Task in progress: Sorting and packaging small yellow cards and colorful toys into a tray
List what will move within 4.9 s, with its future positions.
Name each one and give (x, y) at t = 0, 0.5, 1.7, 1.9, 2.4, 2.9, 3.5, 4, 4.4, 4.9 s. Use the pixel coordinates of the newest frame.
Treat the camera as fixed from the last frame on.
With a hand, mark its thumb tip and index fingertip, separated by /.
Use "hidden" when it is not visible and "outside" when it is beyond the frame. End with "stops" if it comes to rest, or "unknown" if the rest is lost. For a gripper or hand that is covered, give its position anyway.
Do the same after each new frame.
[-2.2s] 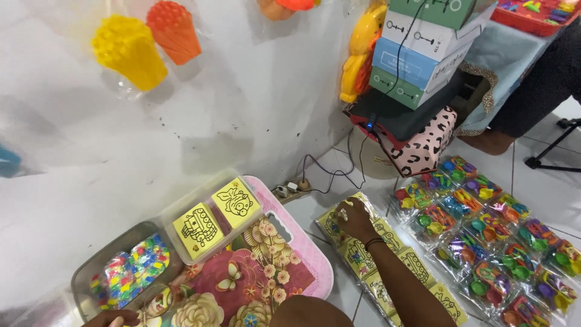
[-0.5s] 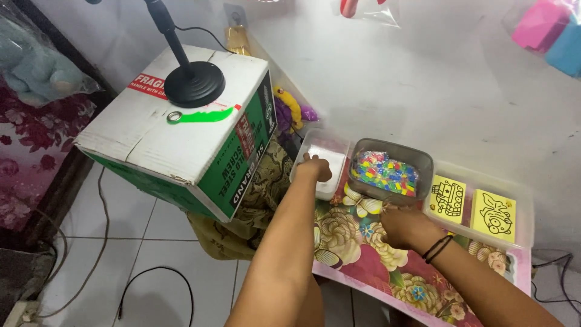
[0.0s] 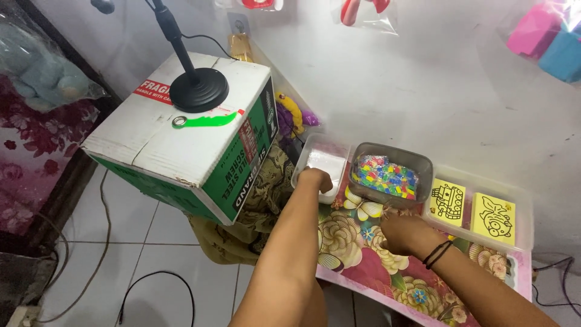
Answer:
clear plastic bag: hidden (303, 171) (350, 207) (356, 209) (356, 207) (353, 203) (364, 195) (364, 211) (366, 205) (361, 213)
left hand: (310, 186)/(314, 184) (299, 178)/(299, 175) (348, 213)/(354, 205) (357, 201)/(355, 178) (356, 197)/(348, 201) (345, 200)/(339, 201) (349, 205)/(343, 208) (352, 208)/(345, 211) (355, 210)/(345, 213) (352, 205)/(345, 214)
right hand: (381, 241)/(389, 231) (367, 240)/(371, 224) (390, 182)/(388, 180) (392, 181)/(389, 179) (388, 186)/(383, 187) (390, 183)/(384, 187) (391, 187)/(384, 195) (389, 202)/(373, 210) (384, 214)/(372, 212) (384, 204)/(370, 218)

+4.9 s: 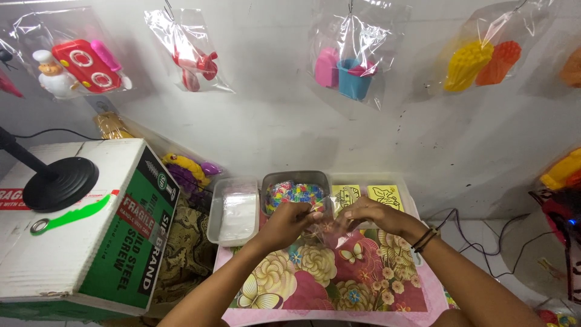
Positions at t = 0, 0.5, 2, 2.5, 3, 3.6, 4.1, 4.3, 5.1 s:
clear plastic bag: (327, 223) (322, 225) (323, 193) (322, 194) (324, 194) (324, 197) (316, 210) (316, 211) (312, 226)
yellow card with fish drawing: (385, 196) (385, 196) (385, 196) (389, 184) (392, 183) (390, 200) (365, 198) (369, 202) (359, 217)
left hand: (318, 216)/(312, 225) (311, 211)/(307, 224) (298, 197)/(307, 207) (299, 197)/(307, 209) (298, 198)/(305, 210) (302, 200)/(302, 214) (296, 210)/(293, 214) (294, 210)/(292, 214) (296, 214)/(297, 215)
right hand: (346, 213)/(336, 226) (353, 202)/(333, 208) (368, 207)/(369, 205) (376, 205)/(372, 201) (368, 206)/(371, 199) (393, 187)/(388, 182) (380, 193)/(366, 188) (378, 196)/(362, 181) (362, 208)/(344, 184)

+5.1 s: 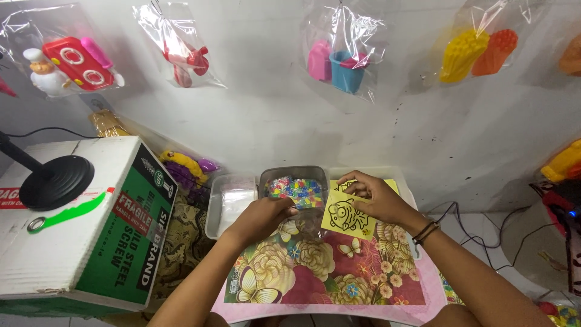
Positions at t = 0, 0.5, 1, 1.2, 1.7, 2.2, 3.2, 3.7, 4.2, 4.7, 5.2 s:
clear plastic bag: (307, 223) (309, 223) (312, 223) (315, 224) (328, 227) (330, 211) (327, 214) (325, 217) (326, 219) (326, 221) (323, 223)
yellow card with fish drawing: (349, 214) (348, 219) (347, 223) (344, 226) (338, 228) (328, 212) (320, 217) (315, 223) (317, 225) (317, 227) (313, 228)
left hand: (290, 211)/(292, 212) (290, 212)/(292, 214) (297, 215)/(295, 217) (298, 216)/(298, 217) (306, 223)/(305, 218) (300, 210)/(300, 204) (301, 212)/(302, 209) (307, 214)/(308, 211) stops
right hand: (357, 204)/(339, 181) (351, 207)/(333, 183) (347, 211)/(329, 187) (344, 213)/(324, 187) (336, 215)/(326, 194) (336, 205)/(335, 199) (334, 211)/(339, 215) (329, 217)/(339, 213) (338, 213)/(334, 213) (342, 212)/(332, 210) (328, 220)/(333, 217)

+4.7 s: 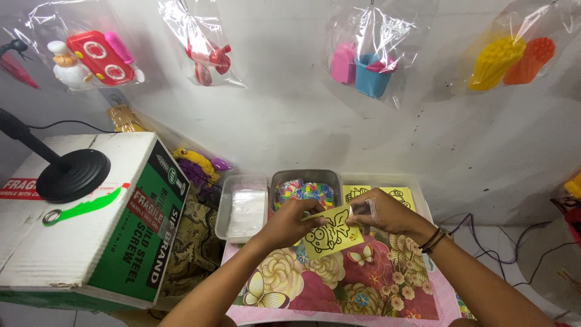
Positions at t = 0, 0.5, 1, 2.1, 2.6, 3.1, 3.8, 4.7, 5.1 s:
clear plastic bag: (341, 226) (338, 228) (342, 216) (344, 218) (340, 217) (340, 216) (339, 214) (329, 202) (322, 189)
yellow card with fish drawing: (331, 232) (327, 233) (330, 219) (332, 220) (330, 219) (330, 219) (328, 217) (317, 206) (309, 193)
left hand: (325, 222)/(325, 217) (326, 220)/(326, 213) (316, 218)/(320, 216) (316, 224)/(316, 224) (315, 224)/(315, 223) (317, 220)/(318, 221) (315, 218)/(316, 221) (301, 200)/(303, 207) (295, 193)/(297, 200)
right hand: (357, 218)/(347, 215) (344, 225)/(349, 222) (347, 215)/(358, 216) (353, 213)/(353, 211) (354, 207)/(356, 208) (348, 212)/(354, 211) (349, 203)/(354, 205) (377, 169)/(368, 180) (379, 165)/(368, 175)

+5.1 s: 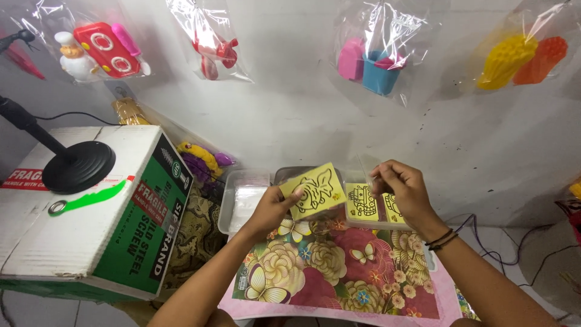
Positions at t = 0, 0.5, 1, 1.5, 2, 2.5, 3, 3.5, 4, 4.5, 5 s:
clear plastic bag: (327, 187) (315, 174) (312, 172) (312, 175) (308, 176) (310, 177) (311, 181) (325, 193) (331, 197) (345, 204) (348, 214)
yellow card with fish drawing: (313, 191) (302, 179) (302, 177) (301, 179) (297, 181) (299, 182) (297, 186) (306, 197) (313, 200) (329, 208) (334, 216)
small strip of colorful paints: hidden hidden hidden hidden hidden hidden (341, 180) (380, 183) (394, 183) (382, 189) (352, 201)
left hand: (300, 190)/(301, 198) (292, 182)/(296, 193) (290, 181)/(294, 193) (288, 181)/(293, 193) (285, 184)/(290, 194) (286, 185)/(291, 196) (287, 189)/(289, 200) (292, 197)/(294, 208) (300, 200)/(301, 211) (313, 207)/(316, 216) (315, 216)/(320, 224)
right hand: (385, 164)/(374, 174) (345, 207)/(341, 204) (318, 209)/(328, 213) (296, 207)/(305, 207) (319, 211)/(317, 198) (309, 205)/(325, 210) (348, 191)/(345, 177) (386, 192)/(385, 172) (397, 191)/(397, 170) (389, 194)/(386, 163) (360, 209)/(361, 181)

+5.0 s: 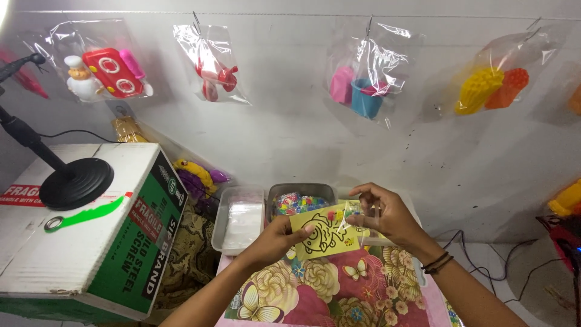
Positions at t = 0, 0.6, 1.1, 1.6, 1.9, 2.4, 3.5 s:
small strip of colorful paints: (341, 216) (330, 225) (324, 225) (321, 225) (320, 227) (316, 227) (307, 218)
right hand: (350, 223)/(350, 197) (339, 228)/(344, 226) (340, 223)/(341, 224) (338, 225)/(336, 222) (337, 225)/(335, 225) (334, 226)/(334, 227) (349, 204)/(348, 214)

